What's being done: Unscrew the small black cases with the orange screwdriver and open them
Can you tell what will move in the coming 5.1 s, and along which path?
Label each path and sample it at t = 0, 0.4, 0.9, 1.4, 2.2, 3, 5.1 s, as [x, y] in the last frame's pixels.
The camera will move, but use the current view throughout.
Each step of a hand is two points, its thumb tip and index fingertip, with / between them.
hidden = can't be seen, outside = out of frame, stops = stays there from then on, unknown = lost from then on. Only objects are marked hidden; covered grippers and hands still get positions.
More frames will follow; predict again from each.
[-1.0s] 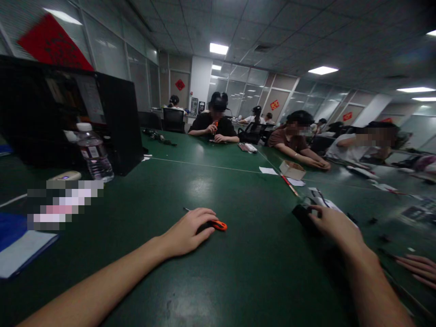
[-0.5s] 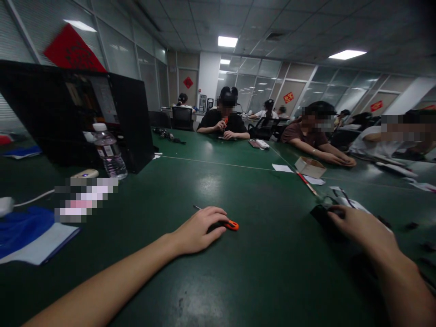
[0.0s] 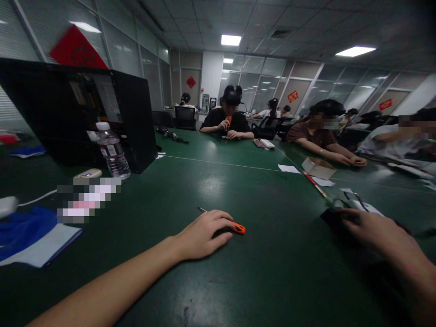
small black case with green circuit board: [339, 224] [338, 224] [338, 222] [337, 221] hidden [325, 271] [239, 250]
flat black case lid: hidden hidden hidden hidden hidden [325, 264] [239, 246]
left hand: [230, 236]/[240, 229] [231, 238]/[240, 232] [230, 238]/[238, 233] [229, 236]/[238, 231] [227, 232]/[235, 219] [222, 222]/[230, 214] [238, 260]/[244, 239]
right hand: [343, 217]/[337, 213] [337, 214]/[336, 211] [332, 205]/[334, 208] [330, 203]/[334, 205] unknown

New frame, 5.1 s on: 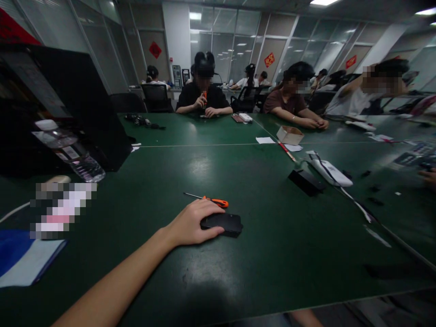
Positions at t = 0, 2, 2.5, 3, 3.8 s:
orange screwdriver: [210, 201] [210, 201] [210, 201] [210, 201] [237, 172]
small black case with green circuit board: [222, 224] [221, 223] [220, 224] [218, 222] [216, 215]
flat black case lid: [222, 221] [221, 219] [220, 220] [218, 218] [216, 213]
left hand: [222, 232]/[226, 214] [219, 229]/[223, 213] [219, 230]/[223, 213] [218, 228]/[225, 210] [222, 221]/[223, 207]
right hand: [269, 283]/[267, 267] [282, 299]/[275, 299] unknown

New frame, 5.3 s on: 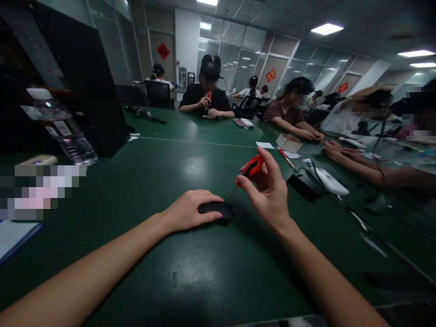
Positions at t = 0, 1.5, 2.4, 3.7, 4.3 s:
orange screwdriver: [245, 174] [239, 182] [229, 186] [234, 193] [236, 186]
left hand: [221, 217]/[226, 203] [223, 220]/[225, 204] [223, 219]/[225, 206] [222, 216]/[221, 203] [224, 216]/[216, 209]
right hand: [238, 180]/[256, 149] [222, 197]/[251, 158] [217, 202]/[236, 159] [222, 200]/[244, 173] [225, 192]/[243, 166]

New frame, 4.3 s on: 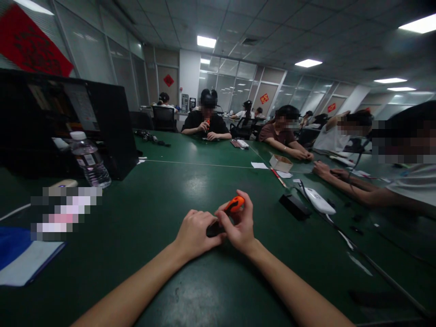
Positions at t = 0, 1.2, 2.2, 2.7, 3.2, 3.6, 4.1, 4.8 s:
orange screwdriver: [230, 208] [232, 206] [231, 203] [221, 216] [226, 210] [227, 211] [214, 213] [224, 212]
small black case with green circuit board: [214, 230] [213, 222] [211, 222] [201, 222] stops
flat black case lid: [213, 228] [208, 219] [208, 221] [199, 219] stops
left hand: [223, 234]/[215, 228] [217, 227]/[212, 213] [217, 230]/[214, 217] [199, 229]/[197, 214] [200, 223]/[196, 210] [199, 224]/[196, 210] [200, 226]/[197, 212] [203, 227]/[200, 213]
right hand: [222, 212]/[235, 192] [227, 198]/[232, 195] [229, 198]/[237, 192] [219, 219]/[221, 220] [223, 215]/[224, 213] [224, 214]/[226, 212] [216, 218]/[210, 214] [225, 216]/[226, 216]

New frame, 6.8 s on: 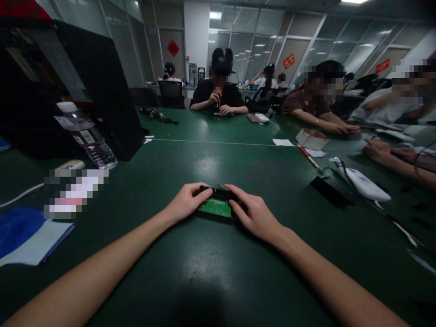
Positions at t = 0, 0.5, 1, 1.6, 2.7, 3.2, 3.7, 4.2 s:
small black case with green circuit board: [216, 210] [214, 209] [376, 232] [386, 243] stops
flat black case lid: [217, 193] [205, 178] [210, 191] [229, 213] [377, 234] stops
left hand: [214, 191]/[216, 195] [201, 175]/[202, 180] [205, 183]/[205, 180] [218, 210]/[226, 206] [221, 215]/[229, 208] [222, 216]/[229, 209] [223, 218]/[229, 213] [222, 217]/[228, 213]
right hand: [231, 203]/[222, 186] [214, 219]/[211, 188] [372, 239]/[368, 216] [273, 219]/[264, 205] [376, 233]/[373, 220] [383, 235]/[383, 224] [388, 231]/[391, 225] [379, 225]/[392, 234]

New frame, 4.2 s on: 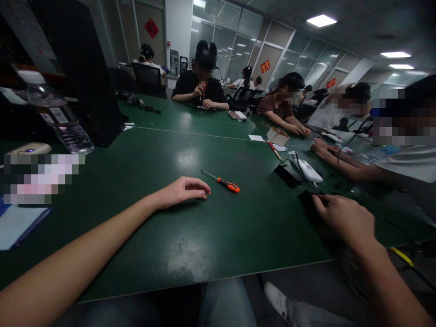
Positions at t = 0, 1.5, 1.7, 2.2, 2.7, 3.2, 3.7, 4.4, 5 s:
orange screwdriver: [224, 183] [224, 183] [224, 183] [224, 183] [224, 183] [224, 183] [219, 180] [237, 173] [235, 171]
small black case: [288, 176] [288, 176] [288, 176] [287, 175] [221, 208] [207, 198] stops
left hand: [206, 195]/[211, 193] [206, 195]/[211, 195] [206, 195]/[210, 195] [206, 190]/[208, 193] [201, 177]/[207, 189] [210, 207]/[213, 188] [208, 201]/[211, 189] stops
right hand: [314, 197]/[320, 203] [303, 183]/[308, 192] [301, 183]/[307, 193] [284, 176]/[291, 178] [231, 218]/[231, 217] [211, 184]/[210, 182] [221, 185]/[219, 181] [241, 177]/[247, 160] [232, 175]/[247, 154]

